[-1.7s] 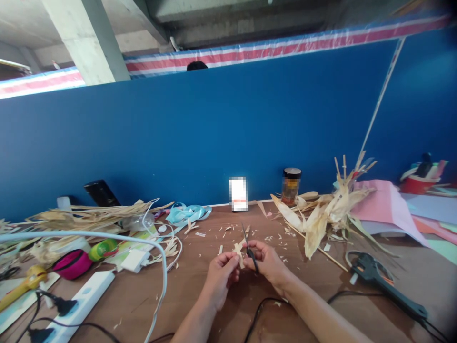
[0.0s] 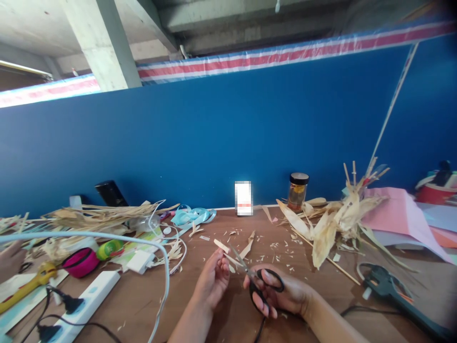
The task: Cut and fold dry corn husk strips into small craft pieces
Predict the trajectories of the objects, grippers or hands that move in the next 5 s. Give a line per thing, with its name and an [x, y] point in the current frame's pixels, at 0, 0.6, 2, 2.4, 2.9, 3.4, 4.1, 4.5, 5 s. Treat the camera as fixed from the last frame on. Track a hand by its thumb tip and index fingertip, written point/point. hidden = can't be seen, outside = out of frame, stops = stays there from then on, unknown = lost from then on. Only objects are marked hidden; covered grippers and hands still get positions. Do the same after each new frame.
black-handled scissors: [251, 274] [252, 271] [252, 271] [251, 273] [251, 272] [251, 272] [251, 272] [262, 251] [273, 246]
right hand: [263, 270]/[247, 286] [263, 266]/[248, 281] [257, 267]/[243, 276] [257, 268]/[244, 280] [256, 269]/[245, 279] [255, 269]/[245, 279] [255, 271]/[246, 280] [262, 263]/[264, 254] [278, 253]/[279, 244]

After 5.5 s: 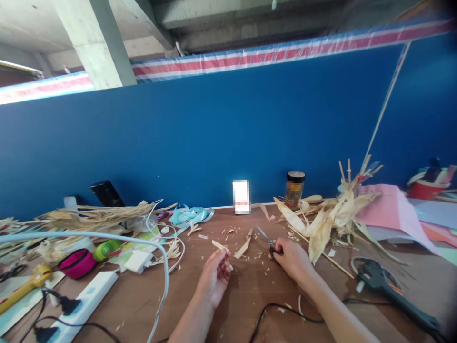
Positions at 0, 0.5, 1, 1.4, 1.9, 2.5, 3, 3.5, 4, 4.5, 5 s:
small pale corn husk strip: [220, 246] [220, 246] [221, 246] [221, 247] [221, 247] [230, 250] [238, 255] [242, 259] [245, 265] [242, 261] [242, 261]
left hand: [225, 251]/[225, 248] [225, 251]/[225, 248] [225, 251]/[225, 249] [225, 251]/[226, 248] [226, 251]/[226, 248] [235, 256]/[236, 254] [244, 261]/[245, 266] [249, 264]/[250, 272] [253, 270]/[250, 277] [241, 259]/[241, 265] [241, 258]/[241, 265]
right hand: [276, 253]/[279, 253] [274, 246]/[277, 247] [272, 244]/[273, 244] [275, 245]/[277, 245] [276, 247]/[276, 247] [274, 247]/[275, 247] [247, 269]/[247, 262] [248, 264]/[247, 260] [251, 260]/[251, 265] [251, 261]/[252, 265] [248, 266]/[250, 271]

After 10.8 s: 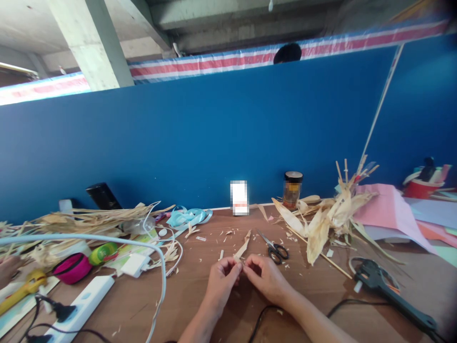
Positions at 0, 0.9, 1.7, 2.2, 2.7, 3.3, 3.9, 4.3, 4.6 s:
small pale corn husk strip: [241, 263] [241, 263] [241, 263] [239, 263] [239, 264] [241, 261] [238, 262] [233, 259] [231, 258]
left hand: [242, 263]/[241, 269] [242, 263]/[241, 270] [242, 263]/[241, 270] [238, 261]/[238, 267] [236, 259]/[237, 266] [241, 262]/[241, 266] [239, 261]/[239, 267] [234, 258]/[234, 263] [232, 257]/[232, 261]
right hand: [246, 267]/[247, 276] [245, 267]/[247, 276] [245, 267]/[248, 276] [244, 268]/[247, 277] [245, 270]/[248, 278] [245, 266]/[249, 276] [246, 266]/[248, 275] [274, 249]/[275, 249] [280, 247]/[279, 249]

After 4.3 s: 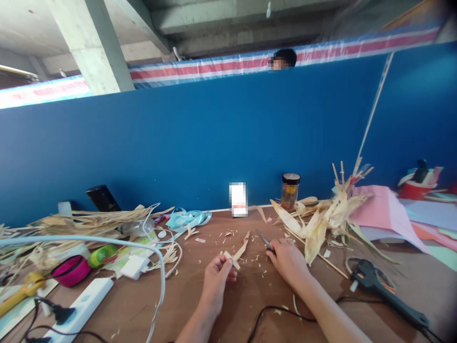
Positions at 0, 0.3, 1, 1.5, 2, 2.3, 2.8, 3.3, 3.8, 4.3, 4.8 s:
black-handled scissors: [269, 246] [271, 246] [241, 271] [241, 273] [241, 274] [242, 274] [244, 262] [246, 259] [244, 262] [241, 272] [241, 273]
left hand: [232, 259]/[232, 263] [231, 258]/[231, 262] [228, 256]/[227, 260] [226, 255]/[226, 260] [227, 256]/[226, 261] [227, 255]/[226, 260] [231, 258]/[228, 263] [240, 265]/[237, 271] [236, 261]/[235, 268] [224, 253]/[224, 257] [223, 253]/[223, 257]
right hand: [272, 250]/[274, 250] [278, 248]/[277, 249] [240, 284]/[234, 270] [240, 282]/[235, 276] [241, 283]/[237, 278] [241, 282]/[237, 279] [240, 274]/[240, 257] [241, 275]/[242, 258] [240, 276]/[240, 263] [240, 279]/[236, 277] [240, 279]/[237, 279]

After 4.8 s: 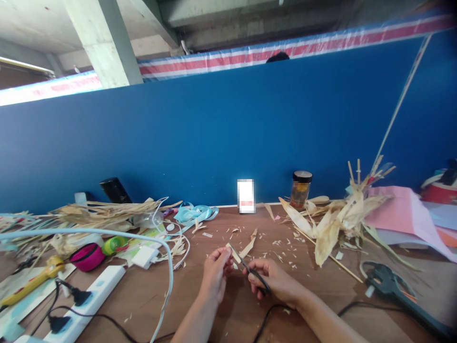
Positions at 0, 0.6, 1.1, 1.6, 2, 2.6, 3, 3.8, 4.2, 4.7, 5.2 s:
black-handled scissors: [250, 270] [251, 270] [251, 270] [251, 270] [264, 255] [254, 264] [252, 268] [252, 269] [258, 262] [278, 244] [284, 244]
left hand: [231, 249]/[231, 252] [232, 249]/[231, 252] [232, 249]/[231, 253] [232, 249]/[231, 253] [232, 248]/[230, 253] [233, 250]/[233, 255] [237, 252]/[236, 257] [237, 251]/[236, 257] [236, 251]/[235, 255] [237, 252]/[236, 255] [239, 254]/[237, 257]
right hand: [249, 276]/[245, 276] [248, 276]/[245, 275] [248, 277]/[246, 276] [248, 277]/[246, 276] [259, 256]/[259, 251] [253, 270]/[253, 262] [251, 275]/[249, 270] [251, 276]/[250, 272] [254, 265]/[255, 259] [282, 252]/[283, 247] [288, 250]/[290, 246]

